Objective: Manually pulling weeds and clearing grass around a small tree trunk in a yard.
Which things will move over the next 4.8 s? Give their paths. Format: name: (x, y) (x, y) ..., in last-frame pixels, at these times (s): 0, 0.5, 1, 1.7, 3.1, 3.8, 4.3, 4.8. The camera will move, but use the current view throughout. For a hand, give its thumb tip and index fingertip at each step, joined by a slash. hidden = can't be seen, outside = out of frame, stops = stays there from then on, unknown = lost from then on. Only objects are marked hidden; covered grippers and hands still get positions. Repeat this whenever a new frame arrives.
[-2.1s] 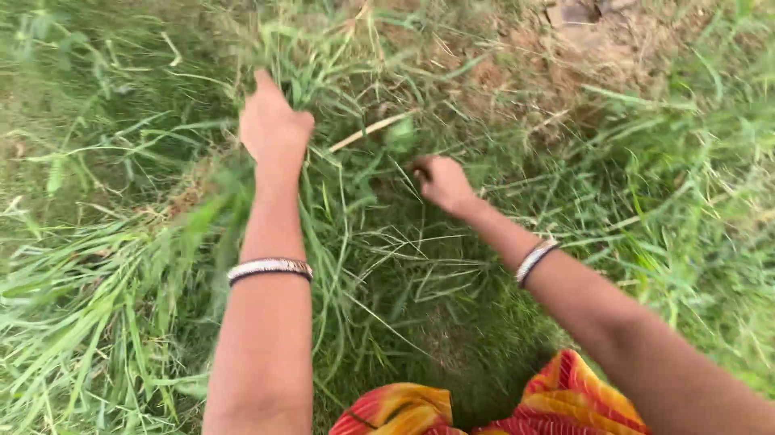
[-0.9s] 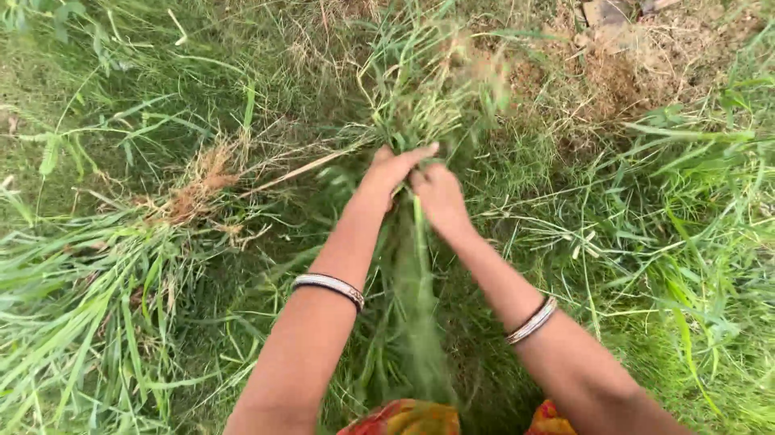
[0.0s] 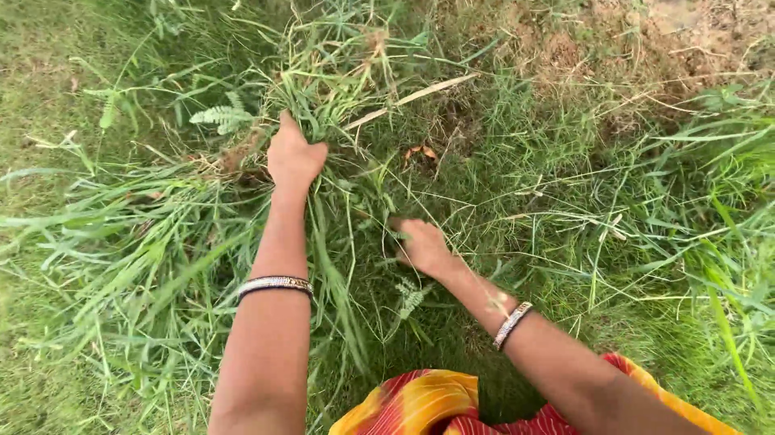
bunch of uprooted grass and weeds: (315, 127) (313, 137) (315, 144) (302, 137) (341, 139) (342, 118) (370, 170) (424, 166)
left hand: (322, 148)/(283, 118) (324, 160)/(292, 136) (322, 171)/(292, 148) (312, 163)/(274, 138) (356, 166)/(309, 145) (354, 142)/(312, 106) (378, 191)/(335, 168) (436, 188)/(396, 160)
right hand: (405, 248)/(397, 221) (381, 256)/(386, 244) (381, 248)/(383, 234) (389, 261)/(381, 237) (427, 239)/(413, 228) (444, 222)/(438, 207) (430, 238)/(427, 232) (474, 189)/(473, 202)

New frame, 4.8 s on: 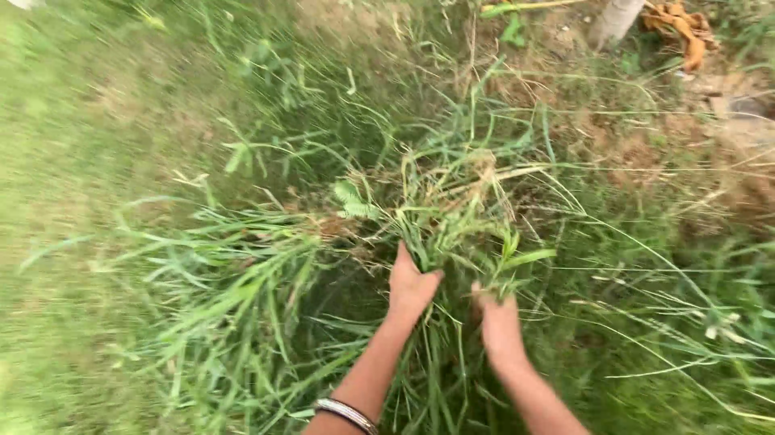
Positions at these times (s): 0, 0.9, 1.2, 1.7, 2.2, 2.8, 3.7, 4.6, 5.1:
bunch of uprooted grass and weeds: (434, 248) (355, 234) (341, 246) (295, 280) (147, 375) hidden hidden hidden hidden
pile of long grass with roots: (254, 272) (254, 272) (214, 300) outside outside hidden hidden hidden hidden
left hand: (440, 270)/(410, 238) (348, 266)/(315, 224) (341, 267)/(307, 229) (302, 302)/(270, 310) (148, 397)/outside (482, 252)/(479, 234) outside outside outside
right hand: (478, 279)/(477, 291) (371, 264)/(380, 269) (358, 268)/(359, 273) (315, 302)/(310, 306) (204, 389)/(198, 351) (501, 272)/(495, 266) outside outside outside

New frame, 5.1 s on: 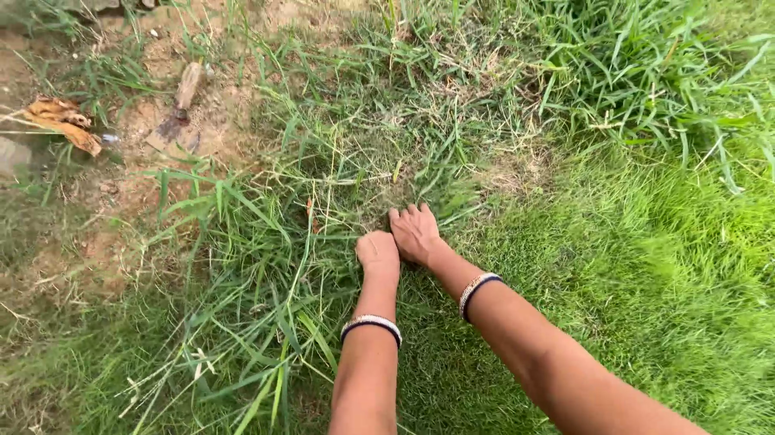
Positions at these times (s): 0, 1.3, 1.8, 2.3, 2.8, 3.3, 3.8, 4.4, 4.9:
clump of green grass weeds: (400, 224) (370, 212) (392, 233) (402, 250) (381, 200) (400, 214) (353, 220) (283, 230) (227, 211)
left hand: (383, 245)/(383, 250) (366, 222)/(367, 228) (386, 249)/(386, 255) (397, 277)/(393, 280) (379, 235)/(370, 226) (390, 229)/(387, 232) (347, 233)/(350, 252) (270, 226)/(265, 227) (228, 223)/(186, 198)
right hand: (395, 228)/(400, 219) (373, 204)/(378, 205) (395, 226)/(400, 230) (412, 248)/(416, 244) (388, 205)/(395, 194) (409, 218)/(414, 197) (359, 228)/(358, 210) (368, 211)/(354, 205) (361, 210)/(358, 198)

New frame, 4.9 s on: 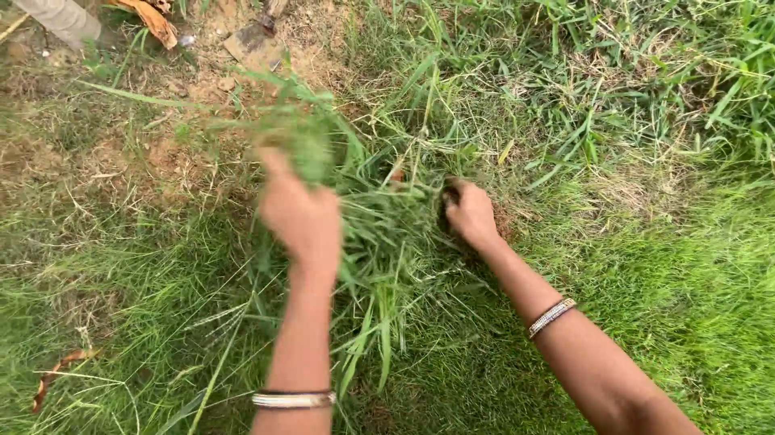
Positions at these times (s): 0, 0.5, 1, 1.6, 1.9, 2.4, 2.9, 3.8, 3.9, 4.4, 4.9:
clump of green grass weeds: (317, 175) (426, 192) (430, 199) (475, 294) (438, 241) (468, 338) (356, 173) (315, 220) (313, 214) (355, 247) (403, 303)
left hand: (311, 183)/(273, 141) (413, 205)/(420, 178) (422, 208)/(418, 207) (457, 315)/(449, 306) (423, 244)/(420, 219) (446, 333)/(446, 324) (379, 174)/(375, 171) (328, 244)/(321, 209) (313, 237)/(307, 187) (336, 265)/(329, 244) (396, 324)/(389, 299)
right hand: (450, 198)/(450, 182) (440, 198)/(440, 174) (444, 204)/(432, 187) (488, 305)/(467, 273) (457, 239)/(440, 210) (487, 330)/(464, 308) (456, 208)/(448, 166) (329, 188)/(289, 186) (341, 188)/(312, 186) (368, 228)/(369, 219) (417, 281)/(436, 273)

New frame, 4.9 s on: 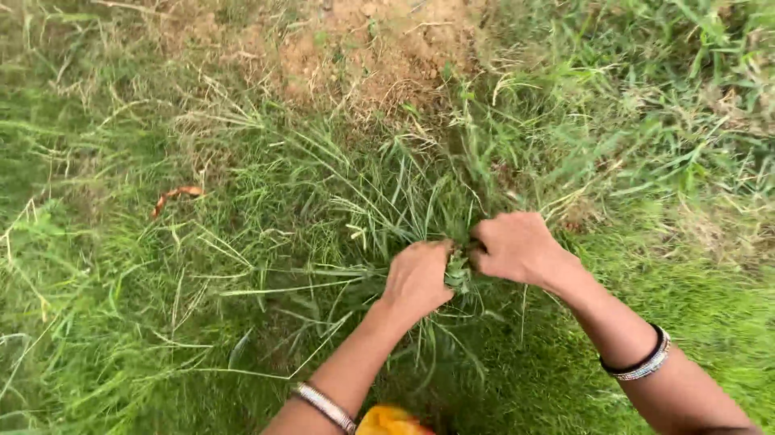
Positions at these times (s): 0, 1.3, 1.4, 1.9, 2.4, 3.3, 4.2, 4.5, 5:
clump of green grass weeds: (455, 263) (423, 219) (418, 225) (425, 255) (226, 249) (233, 250) (151, 297) outside (37, 351)
left hand: (442, 280)/(443, 257) (401, 225)/(422, 184) (410, 228)/(415, 211) (404, 276)/(397, 264) (227, 265)/(210, 252) (248, 279)/(205, 237) (162, 322)/(124, 237) outside (238, 163)/(234, 151)
right hand: (477, 247)/(495, 248) (451, 236)/(446, 196) (450, 256)/(443, 204) (457, 266)/(445, 229) (258, 233)/(258, 216) (387, 173)/(396, 160) (221, 310)/(207, 300) (208, 287)/(190, 274) (267, 156)/(264, 153)

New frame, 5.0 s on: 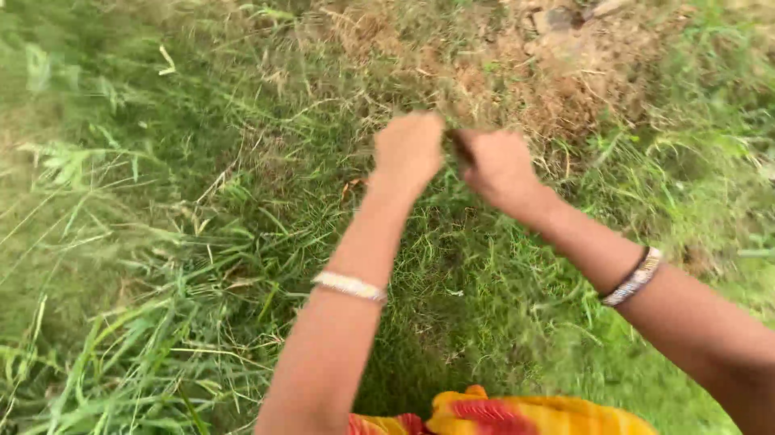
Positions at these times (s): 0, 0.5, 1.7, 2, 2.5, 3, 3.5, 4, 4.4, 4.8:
left hand: (425, 150)/(424, 140) (466, 87)/(468, 89) (451, 73)/(453, 70) (449, 71)/(442, 62) (444, 48)/(442, 47) (439, 54)/(438, 50) (431, 66)/(429, 66) (434, 41)/(432, 40) (429, 39)/(428, 39) (428, 36)/(431, 31)
right hand: (463, 150)/(458, 147) (497, 82)/(490, 73) (474, 71)/(477, 70) (459, 69)/(457, 64) (458, 51)/(457, 43) (455, 57)/(458, 57) (440, 67)/(444, 72) (446, 43)/(442, 48) (444, 23)/(449, 9) (471, 19)/outside

